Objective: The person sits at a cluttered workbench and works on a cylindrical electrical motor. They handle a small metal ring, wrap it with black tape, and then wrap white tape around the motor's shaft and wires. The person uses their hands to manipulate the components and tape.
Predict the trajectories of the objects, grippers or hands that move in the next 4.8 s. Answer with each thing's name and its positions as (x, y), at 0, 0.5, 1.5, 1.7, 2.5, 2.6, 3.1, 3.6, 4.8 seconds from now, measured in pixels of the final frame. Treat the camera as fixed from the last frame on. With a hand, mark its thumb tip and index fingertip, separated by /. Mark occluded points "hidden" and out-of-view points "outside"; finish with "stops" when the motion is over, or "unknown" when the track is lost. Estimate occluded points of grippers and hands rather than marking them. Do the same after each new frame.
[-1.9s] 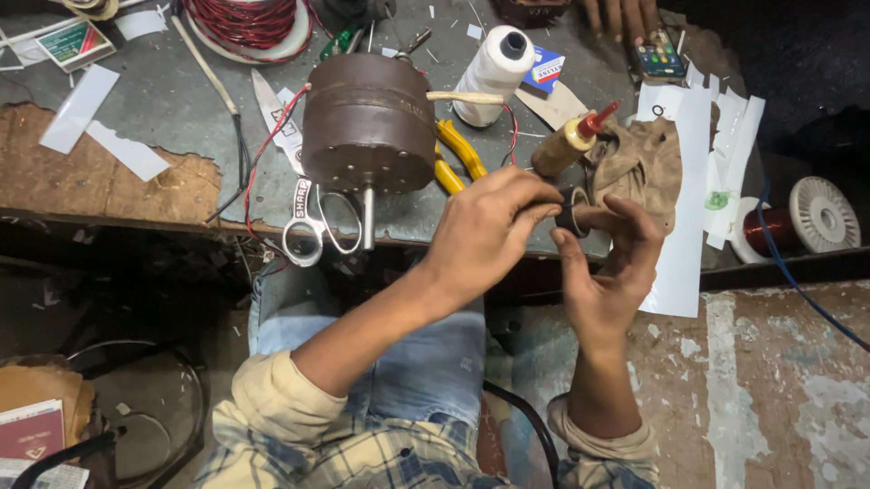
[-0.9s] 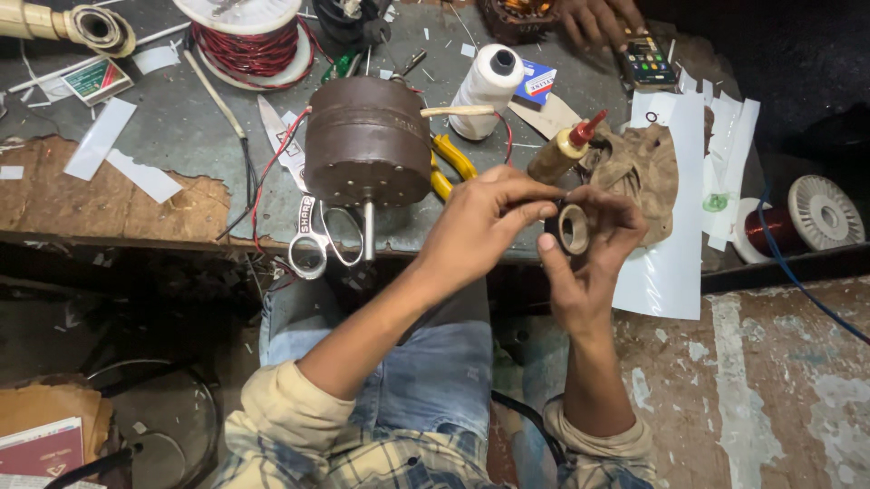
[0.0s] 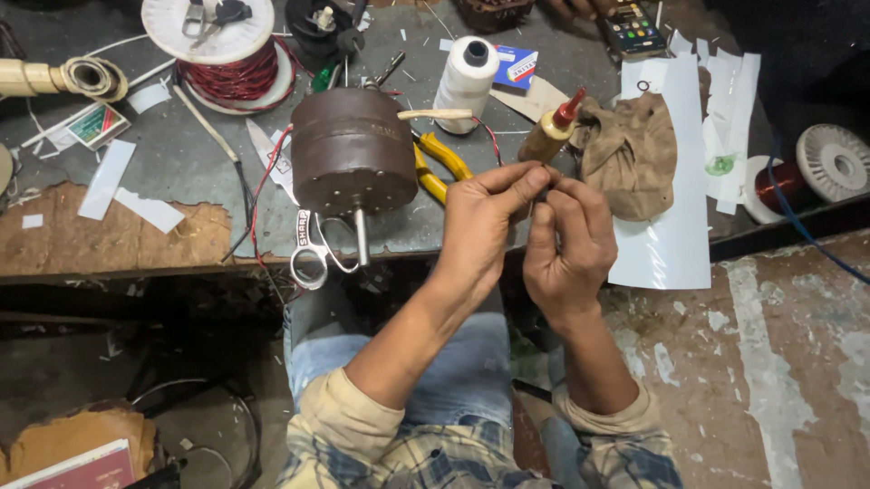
black electrical tape roll: hidden hidden (592, 181) (584, 181) (603, 208) (627, 202) (554, 264) (581, 260) (546, 229)
lead wires with white capacitor: (537, 183) (520, 209) (535, 165) (536, 174) (541, 192) (537, 188) (495, 238) (520, 239) (513, 225)
left hand: (540, 177)/(551, 171) (532, 133)/(548, 129) (532, 164)/(515, 116) (540, 174)/(508, 128) (536, 201)/(542, 148) (525, 197)/(522, 142) (462, 217)/(435, 149) (515, 245)/(524, 218) (508, 230)/(528, 180)
right hand: (545, 201)/(547, 191) (533, 232)/(534, 223) (549, 168)/(556, 155) (550, 157)/(560, 156) (561, 187)/(570, 180) (583, 179)/(587, 173) (511, 257)/(519, 236) (533, 237)/(551, 229) (522, 246)/(597, 187)

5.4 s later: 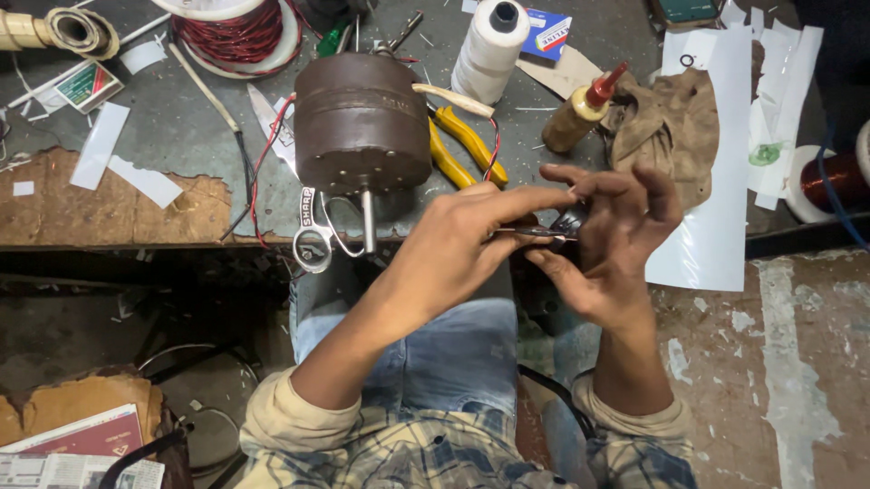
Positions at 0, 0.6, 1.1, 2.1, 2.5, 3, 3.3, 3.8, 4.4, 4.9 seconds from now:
black electrical tape roll: (571, 224) (553, 236) (554, 238) (559, 237) (597, 205) (584, 172) (584, 187) (575, 202) (558, 220) (551, 227)
lead wires with white capacitor: (533, 234) (544, 214) (537, 208) (544, 207) (543, 211) (539, 208) (546, 213) (542, 220) (534, 194) (544, 204)
left hand: (525, 242)/(560, 198) (526, 217)/(545, 185) (537, 212)/(540, 191) (519, 216)/(542, 192) (537, 214)/(552, 184) (535, 214)/(542, 173) (539, 220)/(556, 173) (530, 218)/(541, 196) (535, 200)/(539, 184) (540, 215)/(547, 190)
right hand: (530, 257)/(643, 175) (529, 255)/(612, 192) (533, 260)/(595, 231) (548, 260)/(557, 246) (587, 247)/(599, 192) (577, 213)/(569, 191) (573, 210)/(566, 207) (543, 229)/(570, 220) (572, 220)/(605, 193) (582, 197)/(596, 191)

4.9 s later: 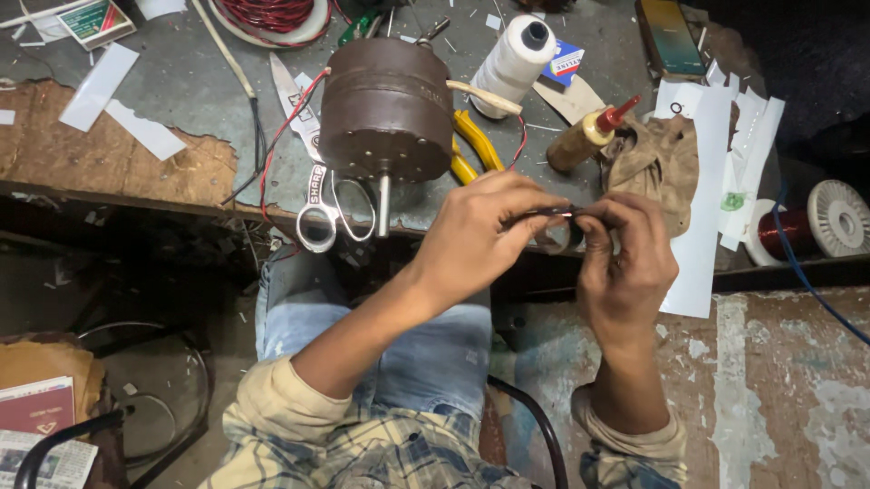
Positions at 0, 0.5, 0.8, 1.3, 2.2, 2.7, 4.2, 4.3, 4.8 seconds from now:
black electrical tape roll: (555, 235) (548, 240) (552, 239) (546, 239) (581, 174) (566, 199) (561, 214) (559, 219) (555, 246)
lead wires with white capacitor: (551, 213) (544, 217) (545, 208) (531, 205) (534, 206) (534, 207) (539, 196) stops
left hand: (548, 222)/(558, 200) (540, 225)/(553, 206) (544, 219)/(549, 199) (542, 211)/(541, 194) (542, 214)/(545, 194) (545, 215)/(551, 188) (540, 202)/(546, 187) stops
right hand: (584, 212)/(598, 207) (573, 226)/(584, 214) (573, 224)/(593, 203) (535, 254)/(577, 263) (616, 225)/(633, 177) (564, 222)/(607, 203) (559, 234)/(600, 211) (555, 240)/(595, 228) (557, 275)/(590, 280)

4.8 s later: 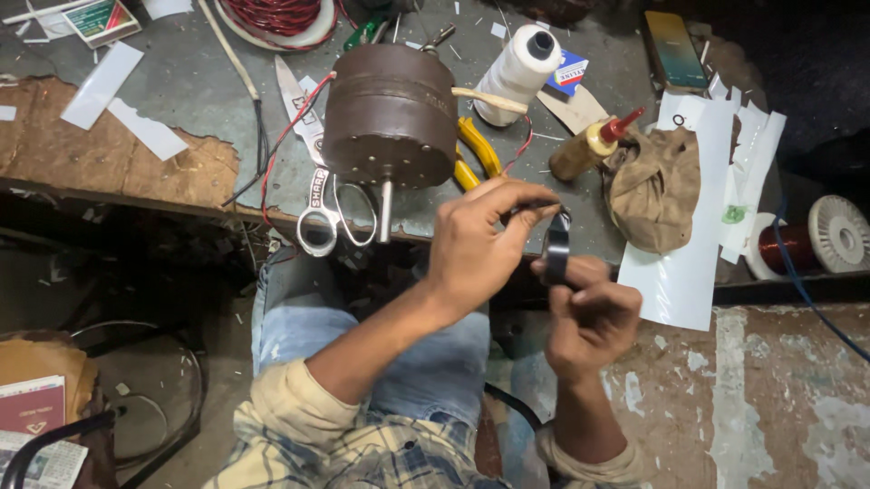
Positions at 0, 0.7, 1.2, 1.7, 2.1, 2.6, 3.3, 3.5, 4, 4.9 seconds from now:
black electrical tape roll: (556, 255) (564, 205) (553, 223) (546, 243) (554, 230) (571, 197) (575, 231) (580, 229) (574, 252) (635, 264)
lead wires with white capacitor: (541, 206) (545, 208) (553, 215) (534, 203) (528, 212) (537, 217) (546, 221) (546, 223) (547, 191) (529, 232)
left hand: (537, 210)/(546, 197) (538, 211)/(543, 197) (541, 218)/(554, 199) (542, 205)/(545, 193) (531, 220)/(529, 146) (543, 226)/(551, 182) (550, 214)/(554, 199) (554, 219)/(564, 200) (564, 195)/(567, 182) (581, 192)/(588, 173)
right hand: (558, 285)/(591, 291) (564, 220)/(580, 205) (572, 220)/(582, 210) (528, 258)/(572, 257) (566, 267)/(599, 218) (561, 222)/(608, 191) (543, 229)/(596, 207) (548, 232)/(603, 210) (551, 238)/(612, 207) (601, 232)/(617, 228)

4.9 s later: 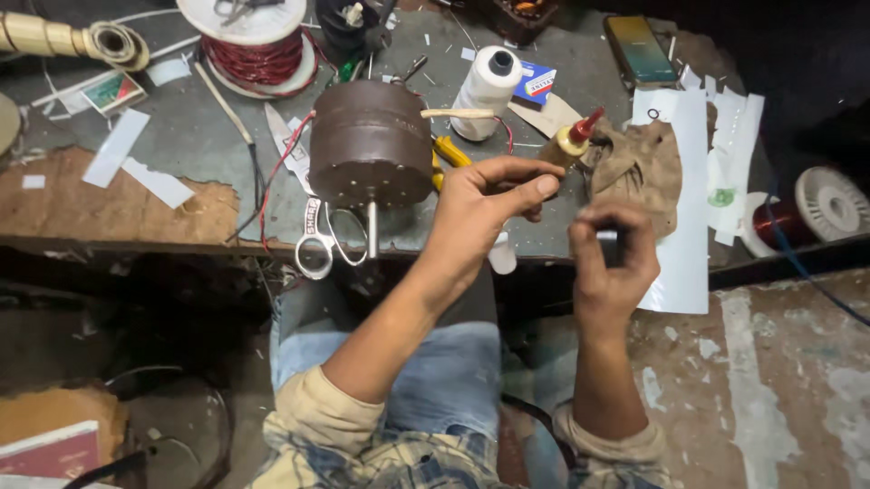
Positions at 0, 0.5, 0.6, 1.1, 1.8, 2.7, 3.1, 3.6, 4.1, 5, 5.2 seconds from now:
black electrical tape roll: (608, 247) (590, 204) (594, 202) (587, 199) (586, 236) (513, 219) (535, 223) stops
brown cylindrical electric motor: (371, 144) (371, 144) (371, 144) (371, 144) (371, 144) (371, 144) (371, 144) (371, 144) (371, 144) (355, 144) (349, 141)
lead wires with white capacitor: (508, 231) (500, 236) (510, 223) (542, 200) (535, 218) (489, 217) (499, 211) (498, 214) (518, 207) (498, 224) (490, 230)
left hand: (550, 187)/(556, 170) (541, 192)/(545, 182) (538, 191)/(542, 175) (541, 207)/(536, 175) (530, 226)/(542, 185) (494, 220)/(502, 187) (501, 222)/(505, 204) (505, 225)/(507, 176) (439, 231)/(378, 188) (309, 194)/(274, 110) (295, 186)/(269, 100)
right hand: (579, 224)/(594, 218) (560, 198)/(562, 190) (566, 193)/(568, 188) (567, 193)/(589, 184) (547, 218)/(560, 212) (493, 233)/(495, 221) (575, 226)/(581, 212) (555, 244)/(564, 217) (558, 173)/(540, 176) (529, 180)/(503, 190) (523, 205)/(500, 214)

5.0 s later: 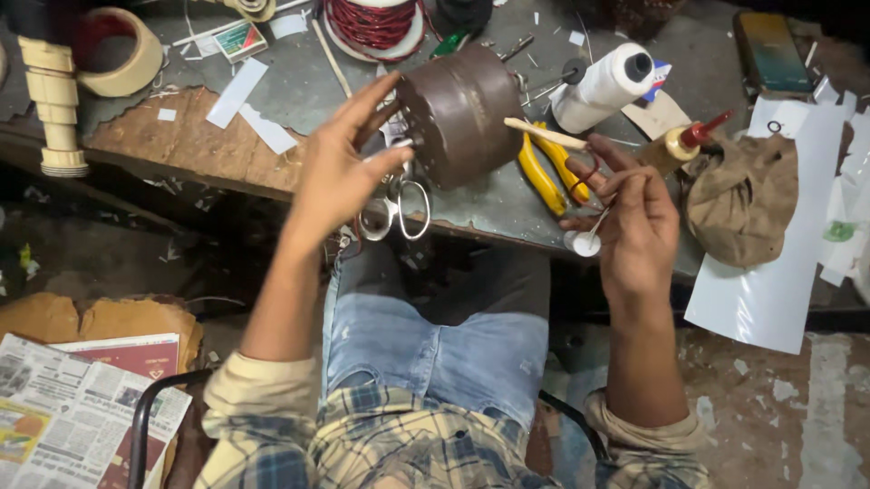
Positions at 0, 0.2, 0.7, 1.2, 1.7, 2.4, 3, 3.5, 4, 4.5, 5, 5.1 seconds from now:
lead wires with white capacitor: (594, 217) (585, 222) (588, 234) (574, 238) (509, 247) (484, 266) (489, 266) (496, 265) (507, 269) (587, 244) (601, 217) (605, 213)
left hand: (407, 158)/(392, 71) (396, 149)/(388, 60) (514, 203)/(518, 67) (471, 183)/(504, 66) (487, 195)/(508, 176) (472, 191)/(499, 176) (471, 185)/(498, 159) (476, 183)/(496, 150) (475, 188)/(504, 163) (564, 286)/(581, 214) (581, 232)/(581, 205) (583, 228)/(585, 199)
right hand: (640, 176)/(606, 183) (628, 201)/(599, 207) (639, 209)/(613, 214) (638, 211)/(610, 215) (528, 244)/(515, 231) (486, 251)/(482, 253) (493, 249)/(489, 254) (499, 247)/(493, 254) (535, 248)/(517, 246) (677, 205)/(607, 239) (660, 188)/(642, 204) (663, 204)/(646, 211)

